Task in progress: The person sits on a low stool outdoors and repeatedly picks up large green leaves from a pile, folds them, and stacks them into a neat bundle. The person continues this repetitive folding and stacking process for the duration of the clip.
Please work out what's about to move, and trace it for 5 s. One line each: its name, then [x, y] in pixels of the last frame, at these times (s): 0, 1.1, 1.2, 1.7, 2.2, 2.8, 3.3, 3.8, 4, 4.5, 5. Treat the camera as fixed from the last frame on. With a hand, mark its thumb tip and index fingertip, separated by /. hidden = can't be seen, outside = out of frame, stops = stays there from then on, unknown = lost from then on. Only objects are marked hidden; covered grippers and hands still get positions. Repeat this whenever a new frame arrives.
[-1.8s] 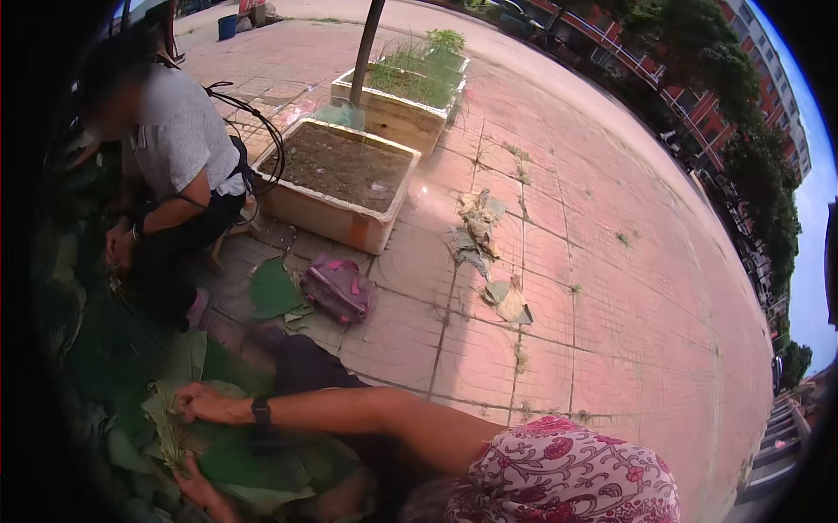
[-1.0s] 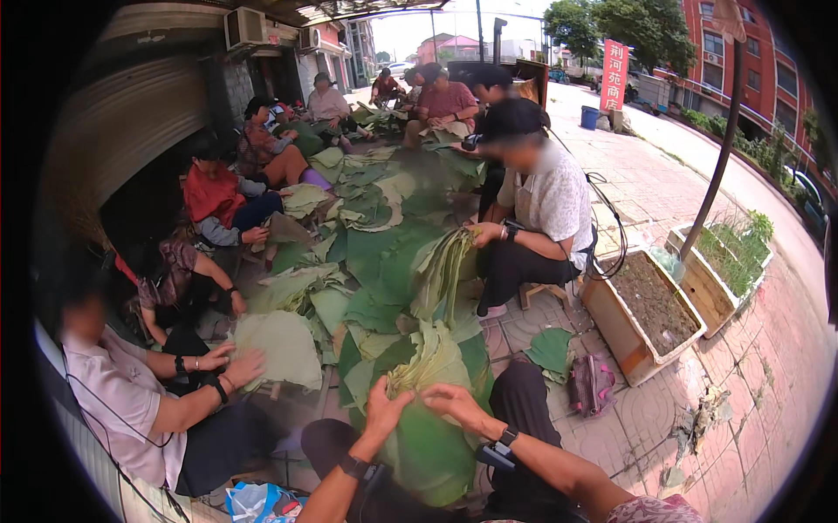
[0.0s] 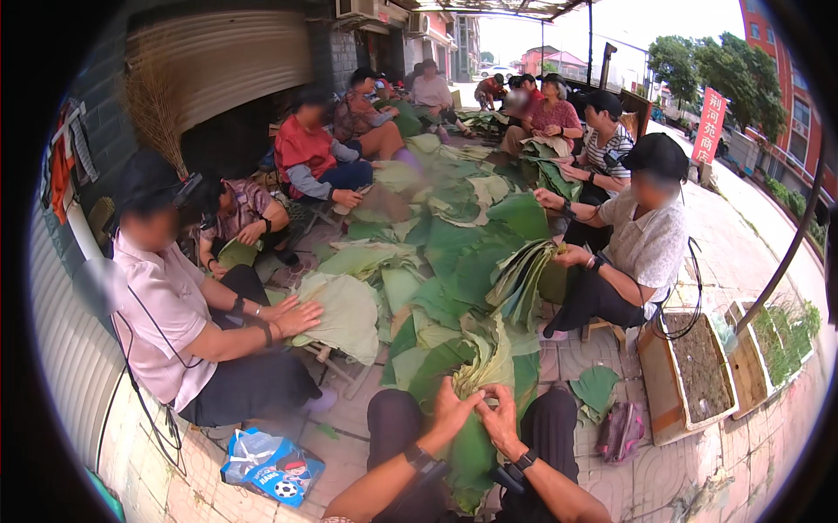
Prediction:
bundle of pale folded lotus leaves: [479, 371] [480, 419] [475, 421] [473, 437] [467, 431] [470, 429] [469, 420] [471, 415] [461, 413] [439, 399] [379, 382]
left hand: [483, 393]/[462, 376] [462, 410]/[461, 389] [463, 415]/[464, 393] [474, 420]/[471, 398] [471, 428]/[467, 404] [481, 436]/[476, 418] [477, 422]/[473, 408] [465, 406]/[459, 397] [460, 406]/[451, 397] [409, 389]/[401, 381] [355, 389]/[341, 378]
right hand: [476, 403]/[481, 391] [462, 432]/[492, 377] [458, 437]/[486, 382] [460, 436]/[478, 404] [468, 429]/[481, 405] [476, 433]/[484, 398] [468, 428]/[490, 388] [476, 423]/[495, 387] [470, 424]/[486, 389] [470, 427]/[478, 397] [467, 432]/[471, 406]

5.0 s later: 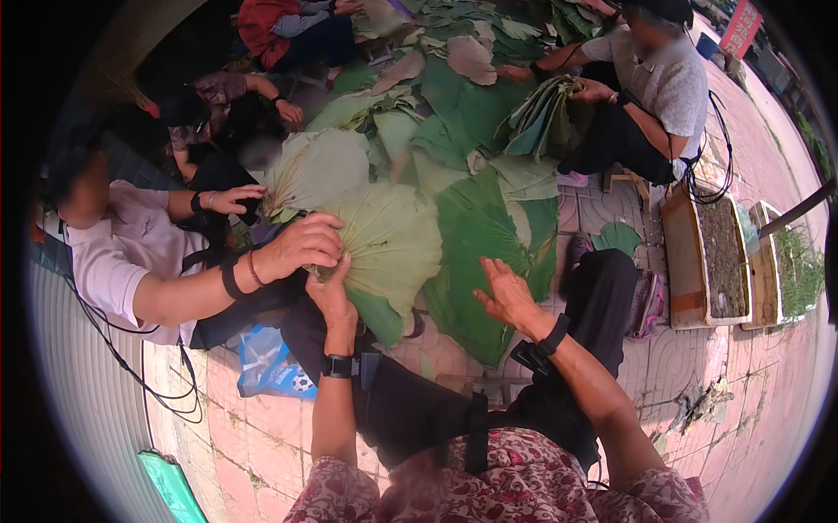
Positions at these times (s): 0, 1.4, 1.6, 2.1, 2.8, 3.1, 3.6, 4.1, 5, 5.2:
bundle of pale folded lotus leaves: [377, 242] [262, 150] [262, 150] [262, 150] [262, 150] [262, 150] [262, 150] hidden hidden hidden
large green lotus leaf, base of a new bundle: [471, 259] [471, 259] [471, 259] [471, 259] [464, 244] [470, 241] [468, 259] [446, 247] [456, 228] [464, 222]
left hand: [346, 257]/[329, 247] [436, 245]/[435, 242] [459, 213]/[458, 209] [471, 231]/[468, 231] [454, 232]/[450, 228] [467, 238]/[464, 231] [480, 294]/[489, 272] [476, 292]/[482, 274] [503, 223]/[503, 224] [512, 217]/[515, 223]
right hand: [480, 294]/[484, 262] [484, 315]/[479, 303] [501, 327]/[499, 316] [517, 323]/[516, 311] [518, 282]/[527, 260] [516, 287]/[516, 275] [518, 260]/[520, 251] [489, 262]/[495, 257] [508, 203]/[506, 203] [518, 198]/[514, 199]

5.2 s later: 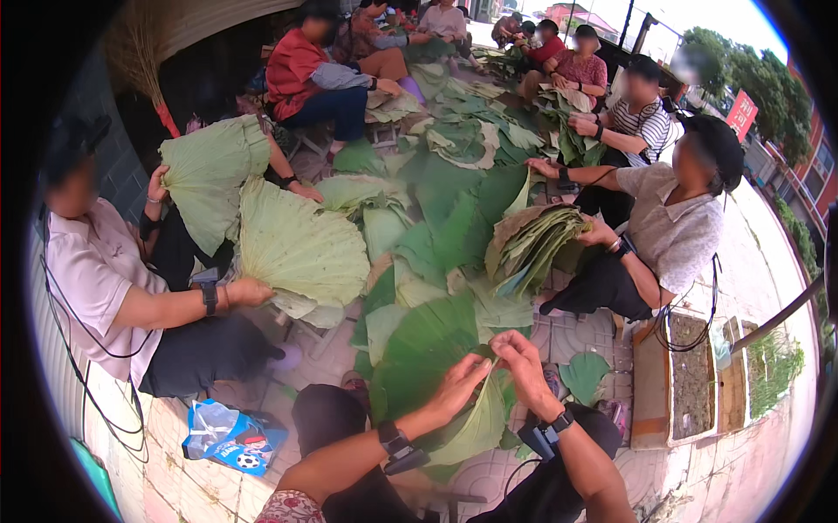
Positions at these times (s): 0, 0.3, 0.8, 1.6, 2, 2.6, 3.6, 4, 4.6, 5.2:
large green lotus leaf, base of a new bundle: [439, 366] [447, 378] [426, 366] [380, 369] [394, 360] [385, 361] [403, 325] [413, 321] [406, 320] [397, 322]
large green lotus leaf: hidden hidden [472, 425] hidden hidden hidden [477, 416] [467, 418] [461, 423] [455, 426]
left hand: [488, 366]/[490, 367] [492, 365]/[488, 361] [477, 359]/[472, 339] [453, 364]/[450, 341] [487, 370]/[474, 350] [485, 385]/[470, 357] [417, 357]/[423, 343] [422, 362]/[429, 348] [425, 379]/[433, 361] [429, 376]/[435, 360]
right hand: [497, 346]/[493, 345] [511, 339]/[504, 337] [495, 342]/[489, 333] [504, 408]/[508, 409] [505, 401]/[510, 400] [492, 408]/[495, 406] [467, 417]/[473, 403] [450, 422]/[453, 415] [479, 396]/[485, 392] [466, 380]/[472, 378]

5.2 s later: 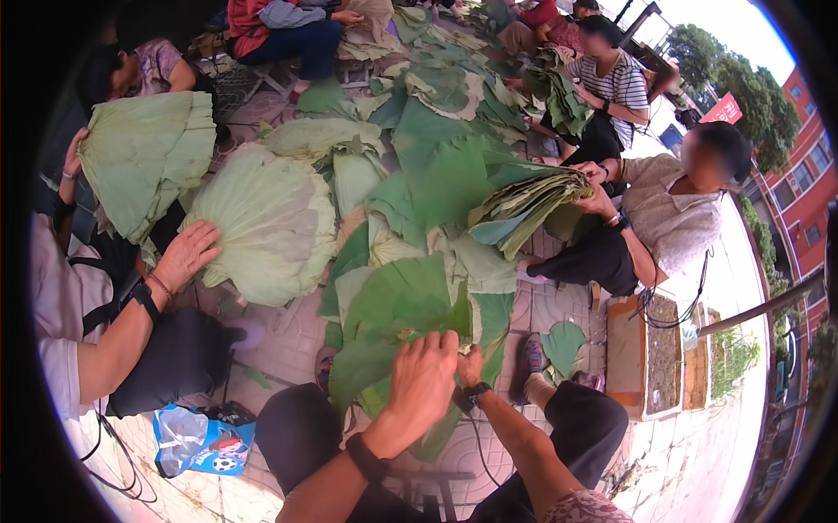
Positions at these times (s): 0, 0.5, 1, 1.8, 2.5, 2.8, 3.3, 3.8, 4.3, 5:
large green lotus leaf, base of a new bundle: [403, 307] [392, 306] [402, 314] [428, 329] [437, 330] [433, 324] [427, 329] [392, 341] [385, 318] [432, 327]
large green lotus leaf: [439, 399] [443, 373] [456, 381] [475, 348] [475, 336] [473, 307] [451, 322] hidden hidden hidden
large green lotus leaf: hidden hidden hidden hidden [479, 413] [479, 413] [479, 413] [479, 413] [437, 367] [445, 380]
left hand: [439, 367]/[447, 349] [423, 350]/[426, 332] [439, 355]/[443, 339] [492, 335]/[475, 333] [485, 337]/[473, 336] [475, 330]/[460, 338] [466, 336]/[442, 322] [409, 326]/[391, 310] [388, 341]/[373, 324] [412, 335]/[403, 321]
right hand: [450, 350]/[455, 347] [461, 339]/[460, 335] [462, 330]/[460, 322] [505, 306]/[488, 318] [498, 321]/[488, 328] [491, 332]/[479, 333] [482, 310]/[463, 328] [486, 348]/[483, 360] [473, 362]/[483, 350] [443, 363]/[449, 358]

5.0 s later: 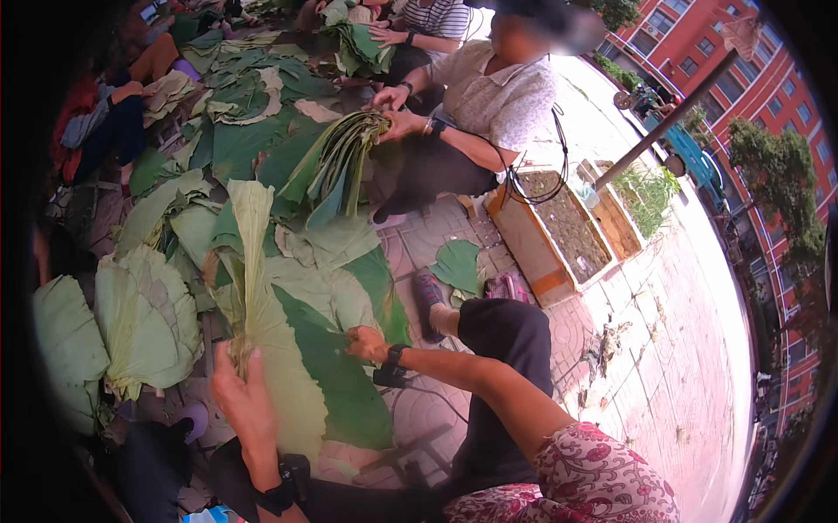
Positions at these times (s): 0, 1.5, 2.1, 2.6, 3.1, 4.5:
large green lotus leaf, base of a new bundle: [268, 333] [288, 342] [293, 330] [312, 359] [323, 353] [365, 304]
large green lotus leaf: [340, 366] [347, 322] [351, 324] [365, 390] hidden hidden
left hand: [254, 351]/[243, 343] [311, 329]/[291, 320] [306, 329]/[293, 315] [319, 315]/[307, 315] [288, 325]/[284, 317] [297, 336]/[290, 301]
right hand: [348, 348]/[351, 340] [346, 293]/[349, 293] [316, 342]/[309, 309] [336, 298]/[328, 273] [331, 350]/[305, 323] [332, 359]/[326, 338]

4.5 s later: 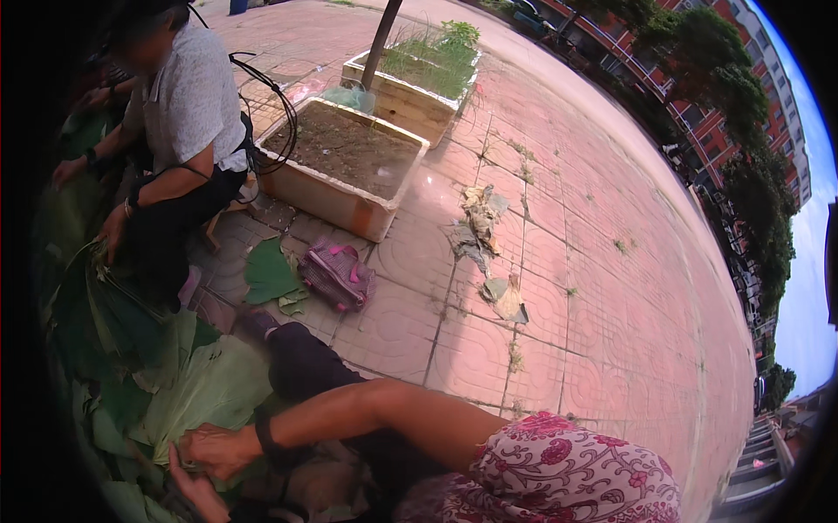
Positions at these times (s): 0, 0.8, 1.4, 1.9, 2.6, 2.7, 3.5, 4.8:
large green lotus leaf, base of a new bundle: [203, 399] [216, 473] outside outside outside outside outside outside
pale green lotus leaf: hidden hidden [193, 482] [193, 466] [194, 470] [194, 469] [229, 485] [201, 466]
left hand: [195, 464]/[170, 443] [191, 473]/[180, 467] outside outside outside outside unknown
right hand: [215, 472]/[199, 460] [238, 484]/[203, 451] [293, 418]/[282, 409] [250, 433]/[247, 408] [241, 423]/[241, 413] [247, 423]/[247, 413] [272, 419]/[269, 405] [294, 452]/[264, 420]

